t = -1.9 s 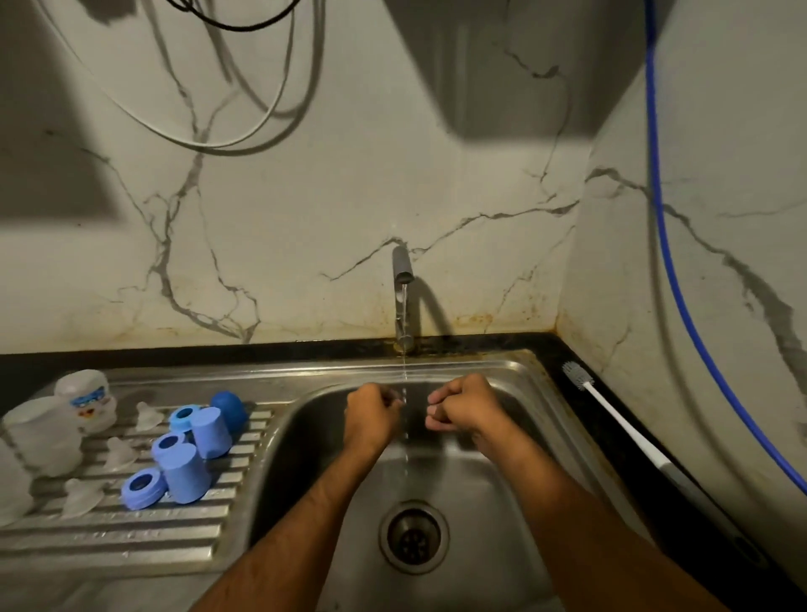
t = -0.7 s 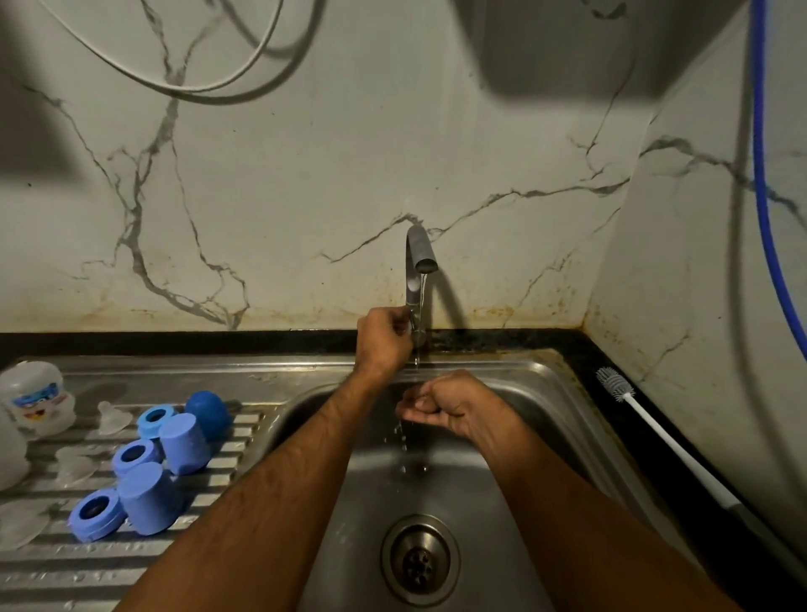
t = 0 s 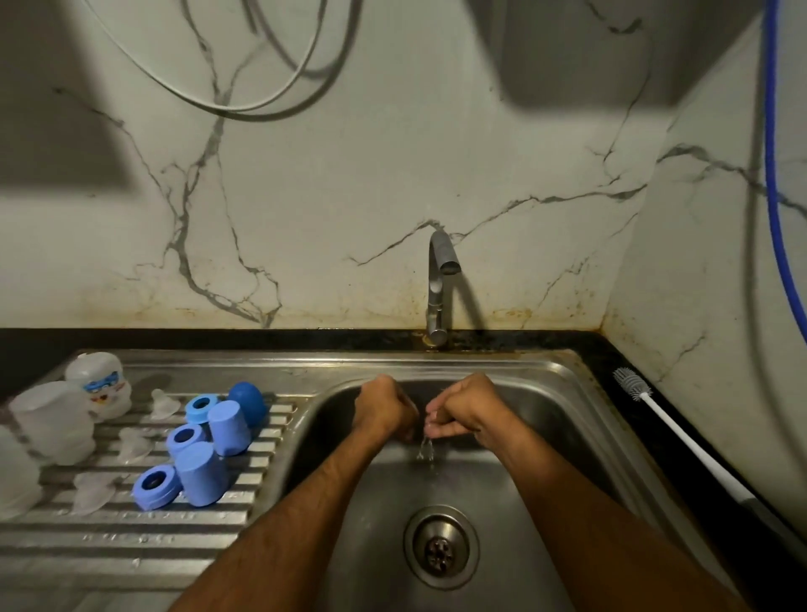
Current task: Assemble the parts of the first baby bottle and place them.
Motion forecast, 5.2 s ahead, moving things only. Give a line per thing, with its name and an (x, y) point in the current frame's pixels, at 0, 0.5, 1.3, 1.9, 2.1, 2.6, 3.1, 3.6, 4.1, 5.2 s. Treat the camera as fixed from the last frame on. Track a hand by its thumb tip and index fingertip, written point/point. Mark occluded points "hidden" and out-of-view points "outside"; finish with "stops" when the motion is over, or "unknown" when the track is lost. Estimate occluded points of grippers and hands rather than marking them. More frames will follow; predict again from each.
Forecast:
clear silicone nipple: (164, 404) (164, 404) hidden hidden hidden (215, 351) (391, 340) (411, 435) (412, 415) (447, 427)
light blue screw ring: (202, 408) (202, 408) (202, 408) (194, 408) (191, 404) (266, 360) (451, 364) (474, 427) (439, 419) (438, 425)
left hand: (413, 413)/(410, 411) (370, 452)/(368, 435) (169, 384)/(171, 367) (169, 395)/(169, 384) (168, 387)/(171, 376) (218, 343)/(218, 336) (388, 355)/(403, 346) (414, 425)/(413, 418) (409, 414)/(412, 416) (426, 411)/(439, 424)
right hand: (438, 415)/(430, 412) (392, 468)/(392, 474) (195, 387)/(180, 374) (190, 406)/(184, 389) (185, 395)/(183, 381) (263, 366)/(255, 342) (460, 382)/(448, 347) (474, 437)/(469, 410) (433, 436)/(443, 397) (446, 434)/(452, 403)

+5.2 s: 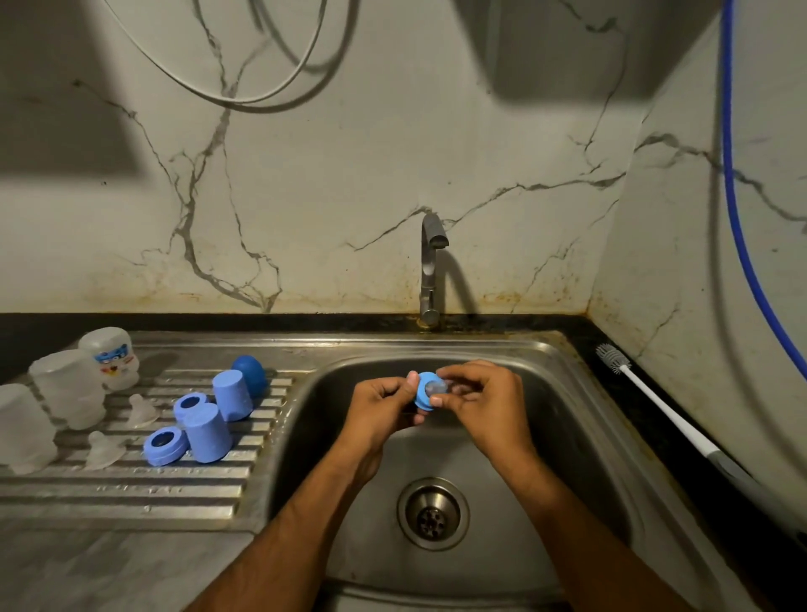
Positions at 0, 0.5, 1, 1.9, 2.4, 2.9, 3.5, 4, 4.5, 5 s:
light blue screw ring: (429, 391) (434, 407) (438, 404) (431, 394) (433, 393) (426, 403) (421, 390) (425, 405) (432, 396) (426, 399)
left hand: (416, 375)/(429, 389) (429, 382)/(437, 395) (432, 389)/(438, 395) (428, 402)/(434, 401) (432, 412)/(437, 402) (425, 397)/(428, 400) (416, 406)/(425, 394) (427, 394)/(428, 403) (426, 386)/(428, 394) (420, 397)/(426, 400)
right hand: (435, 396)/(441, 368) (440, 390)/(439, 383) (445, 386)/(446, 378) (443, 384)/(439, 378) (449, 379)/(447, 372) (425, 408)/(427, 385) (430, 391)/(434, 375) (429, 401)/(429, 384) (444, 389)/(442, 381) (428, 413)/(426, 374)

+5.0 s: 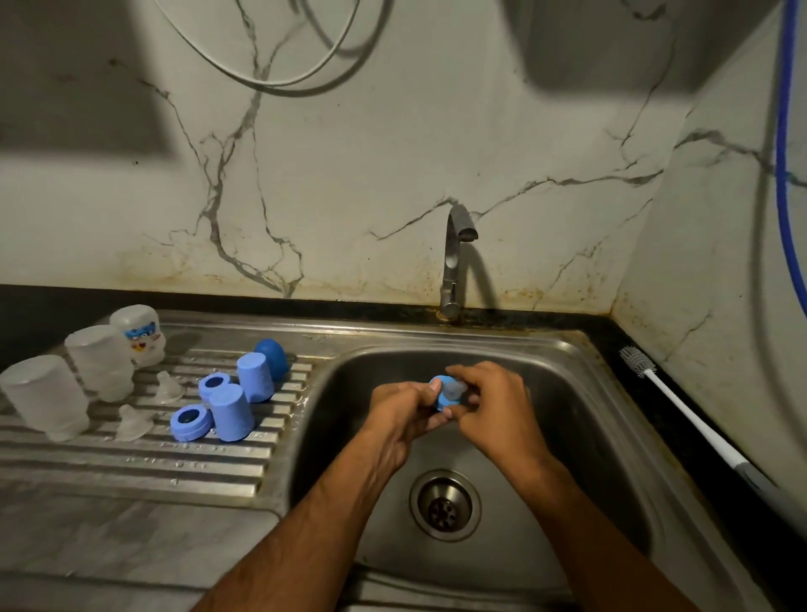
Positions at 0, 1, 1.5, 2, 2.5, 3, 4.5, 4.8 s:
clear silicone nipple: (455, 389) (277, 307) (199, 313) (208, 316) (262, 294) (468, 301) (449, 361) (447, 360)
light blue screw ring: (446, 392) (261, 312) (184, 319) (193, 321) (245, 298) (447, 304) (437, 374) (437, 372)
small baby bottle with cartoon print: (139, 334) (139, 334) (143, 336) (154, 341) (189, 282) (355, 301) (424, 397) (429, 397)
left hand: (440, 389)/(445, 393) (238, 313)/(234, 319) (156, 308)/(138, 291) (159, 329)/(151, 305) (191, 280)/(186, 245) (348, 288)/(342, 278) (447, 424)/(432, 383) (452, 423)/(438, 381)
right hand: (448, 406)/(447, 367) (252, 326)/(259, 292) (179, 330)/(183, 304) (189, 330)/(194, 302) (239, 308)/(246, 276) (441, 315)/(451, 282) (439, 386)/(430, 350) (439, 380)/(429, 348)

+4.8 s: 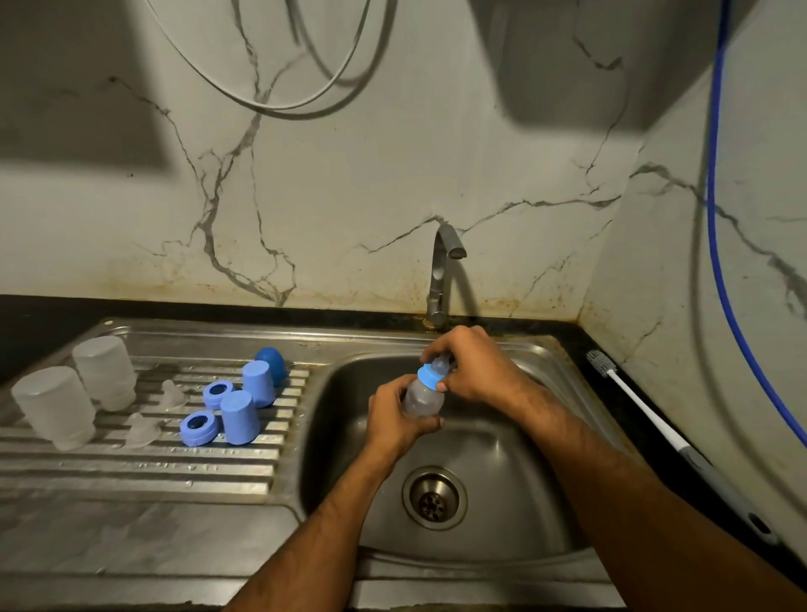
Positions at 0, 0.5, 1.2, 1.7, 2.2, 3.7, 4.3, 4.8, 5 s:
left hand: (444, 421)/(432, 384) (446, 419)/(434, 383) (446, 417)/(432, 381) (445, 415)/(431, 379) (447, 412)/(431, 376) (454, 416)/(444, 389) (458, 411)/(446, 388) (448, 411)/(429, 383) (437, 408)/(419, 377)
right hand: (433, 383)/(423, 354) (415, 386)/(426, 361) (415, 391)/(430, 354) (412, 390)/(426, 357) (410, 391)/(430, 362) (430, 381)/(428, 351) (436, 373)/(432, 352) (421, 374)/(425, 352) (418, 377)/(420, 356)

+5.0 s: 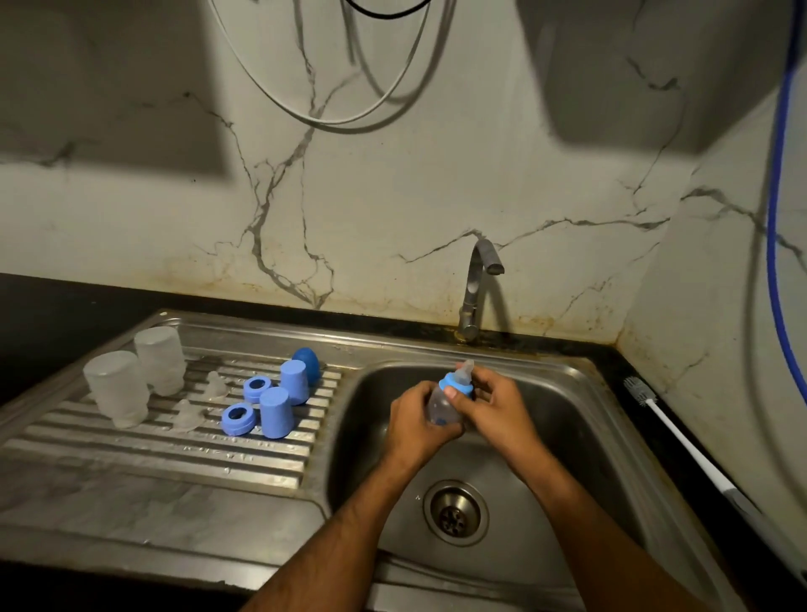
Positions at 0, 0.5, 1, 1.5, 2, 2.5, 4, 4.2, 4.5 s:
clear silicone nipple: (465, 371) (385, 324) (278, 274) (258, 276) (309, 271) (407, 353) hidden hidden hidden
light blue screw ring: (458, 385) (382, 337) (276, 291) (257, 291) (307, 289) (402, 370) (415, 375) (414, 381) (413, 382)
small baby bottle with cartoon print: (445, 406) (376, 362) (272, 314) (255, 314) (306, 315) (399, 393) (408, 393) stops
dark blue domed cap: (306, 363) (306, 363) (306, 363) (313, 359) (381, 370) (475, 372) (426, 356) (422, 364) (419, 365)
left hand: (465, 421)/(448, 389) (395, 371)/(374, 340) (295, 322)/(274, 302) (277, 323)/(257, 303) (328, 321)/(308, 301) (422, 404)/(404, 376) (430, 402)/(412, 370) stops
right hand: (448, 389)/(452, 368) (417, 398)/(416, 366) (325, 375)/(317, 337) (310, 371)/(301, 344) (374, 385)/(384, 356) (470, 371)/(465, 357) (428, 368)/(415, 333) (423, 372)/(410, 340) (419, 373)/(407, 344)

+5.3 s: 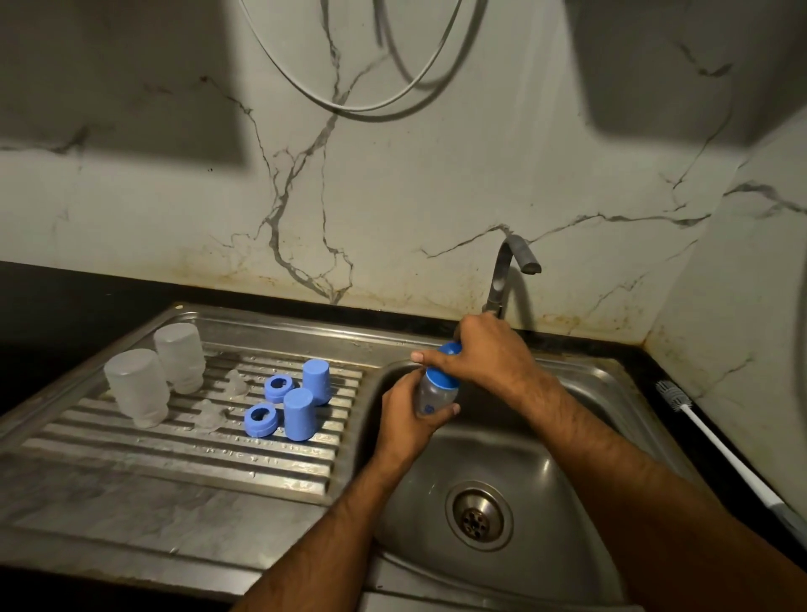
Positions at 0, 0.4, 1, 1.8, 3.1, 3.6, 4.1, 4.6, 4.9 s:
light blue screw ring: (440, 381) (437, 380) (445, 382) (428, 381) (385, 302) (330, 275) stops
small baby bottle with cartoon print: (435, 397) (433, 398) (438, 399) (427, 397) (383, 325) (329, 292) stops
dark blue domed cap: (446, 362) (443, 362) (450, 367) (439, 361) (387, 283) (331, 259) (330, 269) stops
left hand: (458, 405)/(441, 369) (457, 404)/(441, 372) (461, 408)/(444, 376) (452, 405)/(438, 371) (373, 330)/(356, 308) (327, 297)/(319, 282) (327, 297)/(319, 286) (319, 293)/(308, 281) (302, 302)/(291, 286)
right hand: (414, 356)/(455, 355) (440, 374)/(427, 344) (421, 348)/(460, 362) (421, 371)/(445, 354) (382, 322)/(396, 300) (329, 297)/(345, 277) (328, 300)/(340, 284) (331, 302)/(344, 292) (322, 306)/(336, 291)

